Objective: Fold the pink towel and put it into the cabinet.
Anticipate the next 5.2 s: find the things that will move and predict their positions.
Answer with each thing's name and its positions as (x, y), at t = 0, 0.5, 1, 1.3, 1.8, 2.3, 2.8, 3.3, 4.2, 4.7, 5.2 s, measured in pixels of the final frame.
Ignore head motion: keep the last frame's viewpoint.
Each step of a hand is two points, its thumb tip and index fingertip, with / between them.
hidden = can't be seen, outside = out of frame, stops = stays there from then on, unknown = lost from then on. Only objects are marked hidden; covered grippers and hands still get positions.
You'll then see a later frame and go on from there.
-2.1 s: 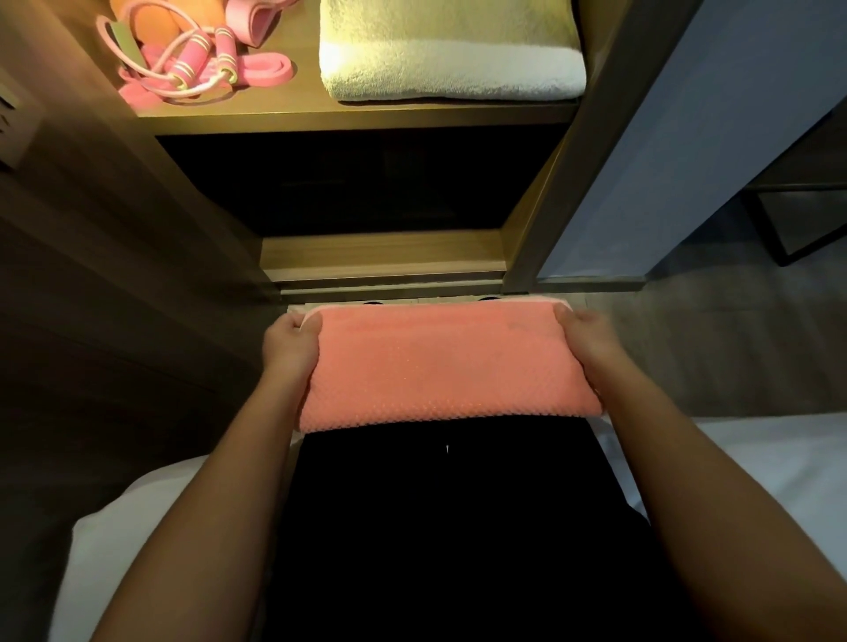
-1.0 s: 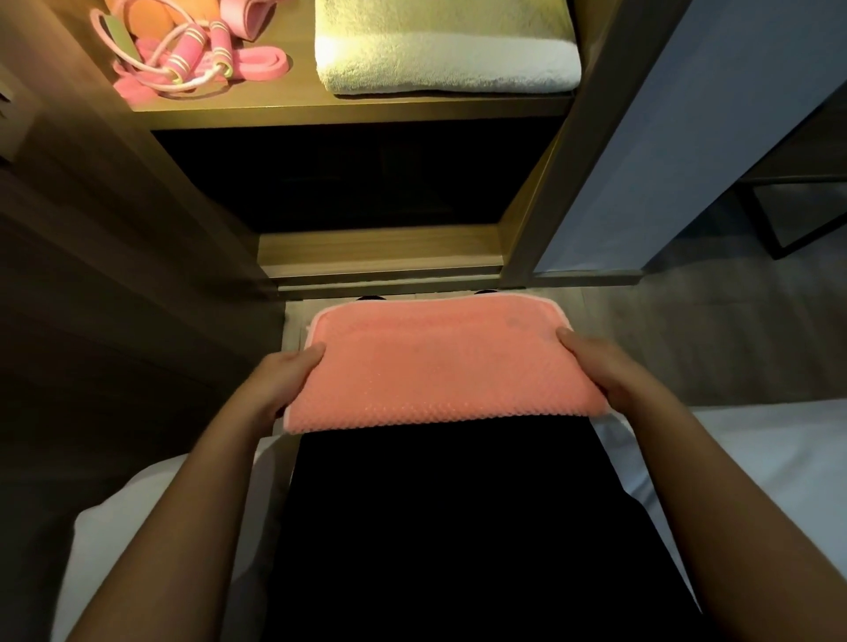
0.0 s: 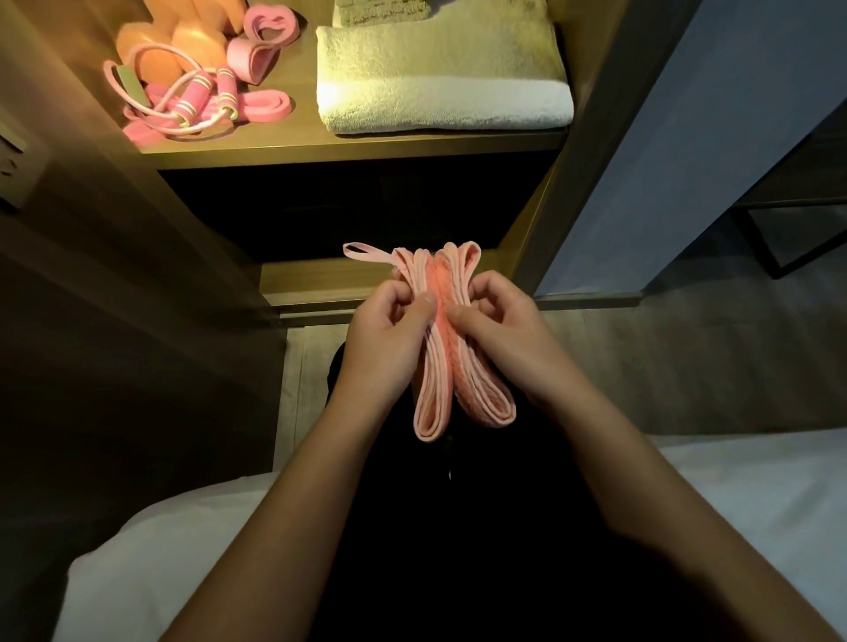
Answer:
pink towel: (445, 334) (434, 320) (425, 343) (394, 321) (376, 322) (362, 278) (365, 279) (393, 318) (438, 263) (496, 46) (495, 66)
left hand: (427, 292)/(429, 309) (436, 302)/(422, 291) (387, 315)/(403, 302) (332, 280)/(352, 289) (306, 275)/(304, 274) (258, 210)/(292, 231) (243, 237)/(275, 242) (298, 225)/(329, 234) (383, 218)/(374, 226) (443, 1)/(438, 6) (455, 41)/outside
right hand: (447, 303)/(451, 306) (469, 298)/(430, 304) (467, 305)/(442, 320) (462, 318)/(469, 270) (448, 338)/(449, 327) (438, 352)/(456, 261) (468, 285)/(453, 274) (450, 285)/(417, 315) (486, 235)/(487, 239) (549, 33)/outside (551, 48)/(550, 51)

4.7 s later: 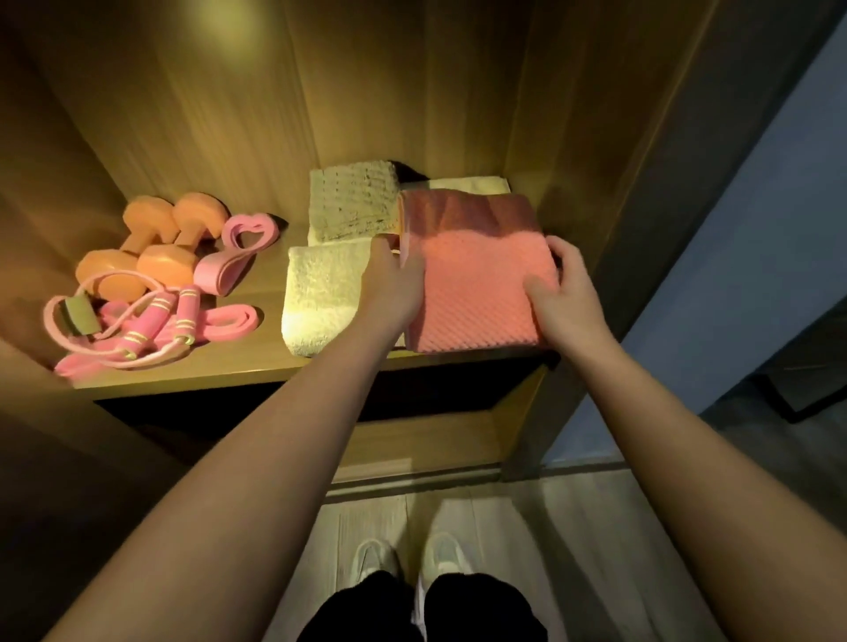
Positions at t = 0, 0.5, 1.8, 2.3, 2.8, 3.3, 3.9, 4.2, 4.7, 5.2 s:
pink towel: (474, 270) (473, 250) (472, 242) (483, 253) (486, 250) (474, 249) (445, 263) stops
small gray textured towel: (353, 201) (353, 201) (353, 201) (353, 201) (353, 201) (353, 201) (361, 199) (359, 200) (337, 168) (341, 196)
left hand: (415, 245)/(410, 245) (431, 260)/(405, 219) (429, 236)/(422, 235) (476, 252)/(456, 219) (485, 262)/(461, 218) (478, 288)/(446, 239) (318, 203)/(308, 228) (321, 201)/(315, 224) (302, 158)/(325, 176) (303, 185)/(330, 215)
right hand: (530, 272)/(545, 235) (531, 268)/(529, 267) (524, 250)/(520, 238) (486, 253)/(497, 222) (495, 252)/(517, 225) (485, 243)/(501, 217) (392, 193)/(400, 206) (377, 197)/(387, 205) (356, 174)/(355, 172) (373, 202)/(361, 198)

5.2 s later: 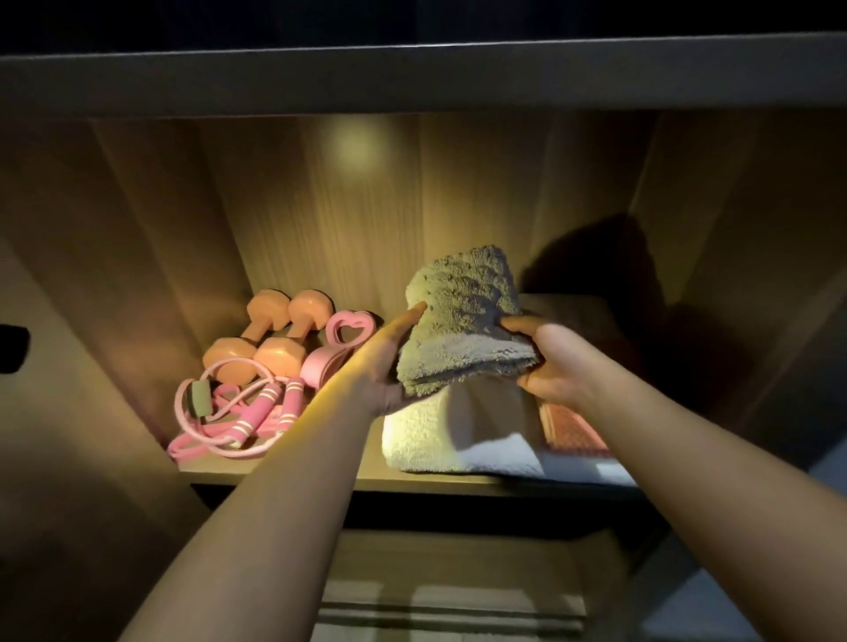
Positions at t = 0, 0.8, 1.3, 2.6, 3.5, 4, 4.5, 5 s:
small gray textured towel: (463, 320) (462, 376) (458, 370) (465, 374) (469, 389) (479, 381) stops
left hand: (432, 311)/(448, 336) (439, 358)/(404, 347) (434, 335)/(431, 347) (427, 353)/(426, 354) (460, 380)/(439, 346) (463, 353)/(447, 308) (511, 391)/(492, 350) (504, 377)/(482, 336)
right hand: (493, 328)/(481, 323) (492, 379)/(514, 383) (497, 376)/(532, 350) (510, 382)/(526, 383) (482, 381)/(486, 348) (517, 343)/(514, 312) (545, 376)/(547, 347) (551, 380)/(557, 369)

